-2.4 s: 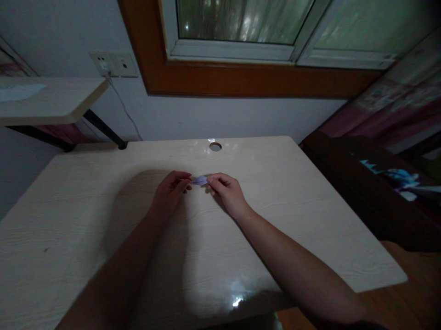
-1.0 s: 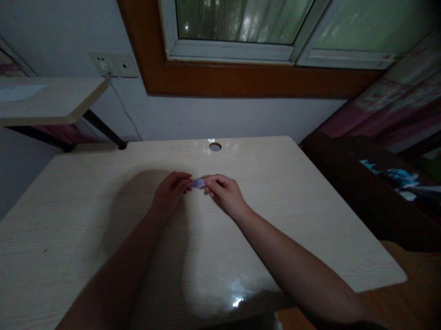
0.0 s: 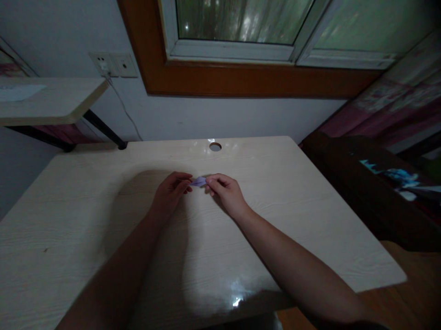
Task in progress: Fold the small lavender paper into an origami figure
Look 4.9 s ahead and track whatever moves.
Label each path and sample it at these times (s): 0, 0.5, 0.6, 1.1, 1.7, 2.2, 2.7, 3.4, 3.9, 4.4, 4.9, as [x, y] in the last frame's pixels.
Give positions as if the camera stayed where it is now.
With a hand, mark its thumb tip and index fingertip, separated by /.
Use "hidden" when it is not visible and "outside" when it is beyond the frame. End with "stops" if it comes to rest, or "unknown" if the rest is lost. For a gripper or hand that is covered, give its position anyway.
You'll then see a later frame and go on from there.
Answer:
left hand: [190, 180]/[191, 179] [190, 180]/[191, 178] [190, 180]/[191, 178] [189, 180]/[190, 178] [198, 189]/[195, 189] [196, 186]/[194, 191] [193, 184]/[193, 189] [193, 184]/[192, 189] [191, 183]/[190, 187] [190, 184]/[190, 186] [193, 189]/[200, 181]

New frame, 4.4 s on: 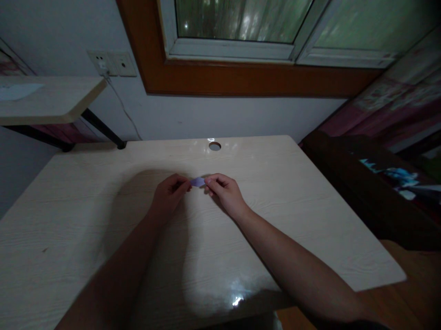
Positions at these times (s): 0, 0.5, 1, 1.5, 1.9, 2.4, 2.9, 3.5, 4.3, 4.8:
left hand: [190, 183]/[190, 185] [193, 188]/[199, 181] [194, 188]/[200, 184] [193, 185]/[193, 184] [191, 183]/[192, 182] [188, 182]/[188, 175] [182, 177]/[182, 172] [184, 181]/[189, 178] [191, 184]/[193, 184] [191, 183]/[191, 181]

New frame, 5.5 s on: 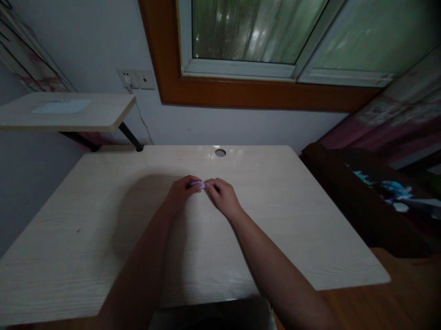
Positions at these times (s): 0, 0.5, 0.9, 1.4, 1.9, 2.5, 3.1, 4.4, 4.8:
left hand: [201, 185]/[201, 183] [202, 185]/[201, 184] [202, 184]/[200, 185] [202, 183]/[199, 185] [203, 182]/[200, 181] [202, 183]/[199, 175] [200, 180]/[196, 174] [201, 185]/[201, 180] [200, 184]/[199, 181]

